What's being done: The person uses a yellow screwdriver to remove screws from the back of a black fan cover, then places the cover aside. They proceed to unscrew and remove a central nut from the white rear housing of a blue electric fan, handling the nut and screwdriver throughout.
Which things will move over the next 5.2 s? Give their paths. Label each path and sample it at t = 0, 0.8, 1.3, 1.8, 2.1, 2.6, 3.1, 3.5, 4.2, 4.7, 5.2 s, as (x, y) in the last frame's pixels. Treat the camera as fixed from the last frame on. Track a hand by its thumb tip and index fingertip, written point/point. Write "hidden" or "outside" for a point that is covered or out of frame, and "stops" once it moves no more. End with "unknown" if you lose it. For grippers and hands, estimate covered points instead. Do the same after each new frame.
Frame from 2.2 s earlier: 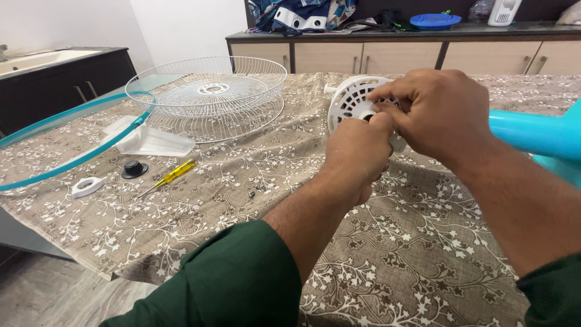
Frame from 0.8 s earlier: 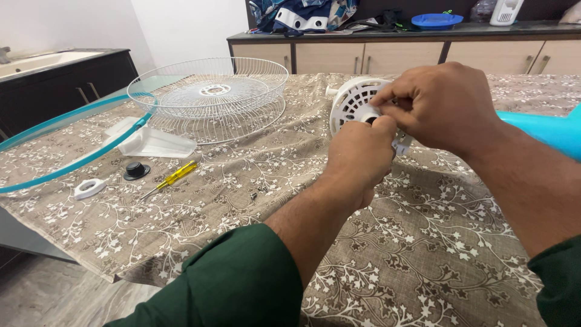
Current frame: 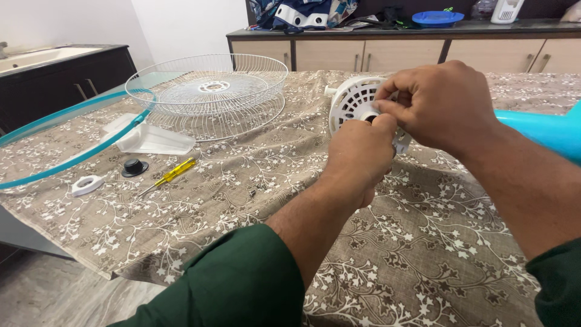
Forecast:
blue electric fan with white motor housing: (510, 124) (484, 125) (484, 125) (483, 125) (477, 121) (474, 122) (483, 124) (487, 124) (489, 120) (487, 118) (484, 125)
right hand: (380, 105)/(384, 95) (384, 117)/(354, 149) (378, 120)/(349, 134) (386, 118)/(347, 140) (486, 127)/(427, 155) (518, 96)/(440, 104) (476, 81)/(388, 96) (464, 82)/(391, 95) (489, 83)/(384, 93) (487, 81)/(382, 89) (462, 82)/(384, 97)

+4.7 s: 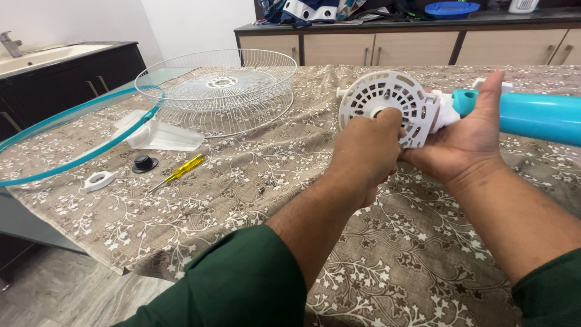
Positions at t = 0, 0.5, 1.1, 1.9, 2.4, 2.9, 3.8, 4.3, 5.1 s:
blue electric fan with white motor housing: (508, 112) (505, 119) (497, 126) (504, 129) (497, 129) (496, 127) (493, 130) (489, 129) (467, 126)
left hand: (392, 116)/(404, 142) (392, 115)/(400, 147) (384, 129)/(394, 149) (386, 135)/(391, 165) (387, 139)/(395, 166) (388, 139)/(393, 168) (379, 147)/(387, 168) (380, 147)/(387, 171) (359, 152)/(370, 146)
right hand: (508, 73)/(396, 83) (482, 75)/(397, 91) (459, 96)/(392, 113) (389, 126)/(442, 64) (381, 118)/(460, 60) (440, 130)/(461, 143) (418, 163)/(416, 176) (429, 153)/(419, 173) (284, 155)/(302, 151)

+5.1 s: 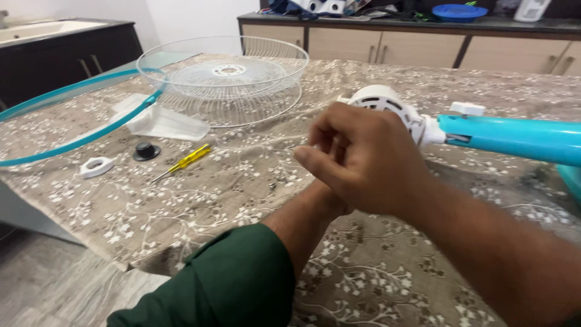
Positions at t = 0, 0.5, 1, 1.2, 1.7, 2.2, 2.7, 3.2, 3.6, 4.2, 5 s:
blue electric fan with white motor housing: (490, 134) (442, 126) (397, 122) (399, 121) (450, 131) (516, 135) (523, 144) (526, 143) (534, 139) stops
yellow screwdriver: (185, 162) (185, 162) (202, 164) (214, 168) (242, 108) (423, 157) (422, 170) (421, 177) (433, 162) (427, 163) (430, 155)
left hand: (376, 153)/(386, 148) (337, 166)/(335, 162) (325, 173)/(322, 171) (328, 172)/(325, 170) (353, 150)/(351, 144) (383, 145)/(387, 171) (393, 156)/(400, 180) (397, 160)/(402, 184) (401, 147)/(407, 174) stops
right hand: (306, 152)/(322, 149) (228, 188)/(219, 149) (224, 165)/(204, 154) (228, 172)/(223, 163) (249, 128)/(254, 108) (418, 148)/(409, 152) (426, 164)/(408, 173) (435, 175)/(414, 168) (431, 164)/(420, 173) (429, 160)/(418, 170) (434, 147)/(418, 164)

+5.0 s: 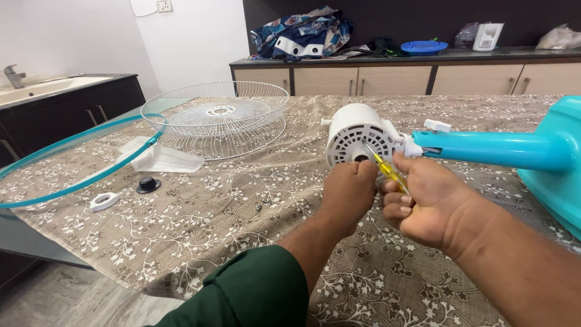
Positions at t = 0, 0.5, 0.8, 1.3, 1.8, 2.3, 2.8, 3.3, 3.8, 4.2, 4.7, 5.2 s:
yellow screwdriver: (385, 166) (386, 167) (385, 169) (385, 170) (382, 171) (385, 173) (382, 176) (395, 165) (427, 220) (401, 172) (419, 160) (413, 164)
small metal screw: (365, 140) (365, 143) (364, 142) (364, 142) (362, 145) (362, 146) (361, 147) (348, 139) stops
left hand: (368, 165)/(375, 188) (372, 167)/(378, 191) (370, 167)/(374, 189) (369, 166)/(377, 188) (371, 172)/(374, 191) (370, 173)/(375, 193) (371, 172)/(372, 188) (369, 172)/(375, 196) (377, 150)/(378, 174) (380, 146)/(381, 171) (380, 151)/(381, 174) (369, 167)/(373, 189)
right hand: (390, 160)/(380, 175) (394, 152)/(386, 168) (387, 161)/(386, 171) (384, 161)/(383, 172) (382, 164)/(380, 175) (385, 169)/(391, 171) (388, 168)/(381, 181) (405, 172)/(396, 187) (439, 191)/(424, 203) (406, 150)/(390, 136) (427, 140)/(395, 130) (422, 134)/(389, 131)

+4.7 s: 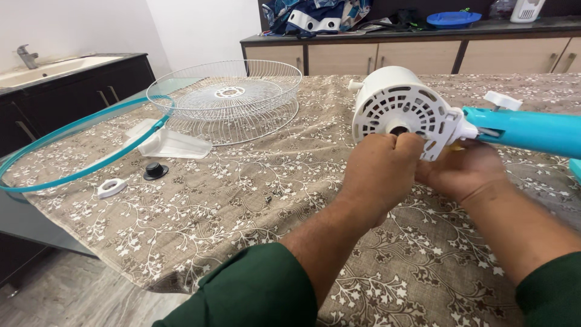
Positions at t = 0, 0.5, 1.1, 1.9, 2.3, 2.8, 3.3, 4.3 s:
blue electric fan with white motor housing: (516, 128) (504, 126) (492, 138) (495, 139) (496, 139) (492, 145) stops
yellow screwdriver: (454, 147) (447, 151) (437, 157) (457, 175) (427, 150) (410, 149) (408, 164) (405, 161)
small dark metal screw: (269, 199) (269, 199) (269, 199) hidden hidden hidden hidden (281, 199)
left hand: (413, 137)/(412, 163) (398, 156)/(400, 181) (384, 143)/(392, 161) (382, 127)/(386, 145) (380, 123)/(387, 144) (368, 133)/(372, 165) (275, 202)/(269, 194) (283, 202)/(277, 202)
right hand: (465, 123)/(427, 112) (460, 116)/(420, 113) (435, 134)/(395, 131) (430, 160)/(434, 187) (403, 148)/(384, 170) (399, 127)/(370, 155) (388, 148)/(361, 158) (380, 159)/(361, 156)

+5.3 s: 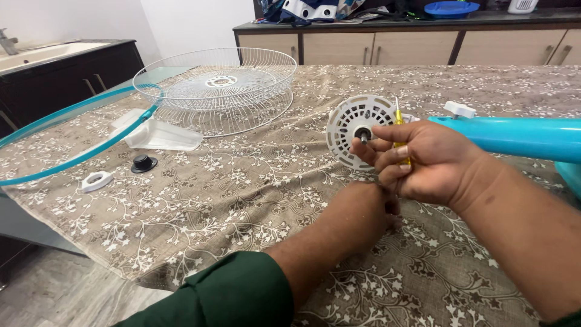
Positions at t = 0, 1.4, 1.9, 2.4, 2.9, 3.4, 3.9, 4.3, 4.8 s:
blue electric fan with white motor housing: (486, 134) (491, 136) (494, 137) (494, 129) (496, 125) (492, 122) stops
yellow screwdriver: (400, 132) (454, 211) (513, 238) (513, 238) (513, 238) (513, 238) hidden hidden hidden
small dark metal screw: hidden hidden (390, 221) (395, 224) (406, 192) (393, 193) (381, 193) (375, 190) hidden
left hand: (398, 226)/(391, 216) (370, 137)/(378, 146) (375, 143)/(382, 151) (378, 114)/(388, 120) (376, 96)/(391, 109) (373, 84)/(400, 110) (389, 86)/(401, 110) (395, 88)/(372, 121) (395, 101)/(367, 84)
right hand: (379, 129)/(364, 141) (453, 224)/(490, 227) (390, 229)/(395, 223) (395, 221)/(403, 218) (409, 192)/(410, 193) (431, 142)/(420, 149) (389, 196)/(391, 182) (380, 194)/(382, 192) (379, 191)/(382, 190)

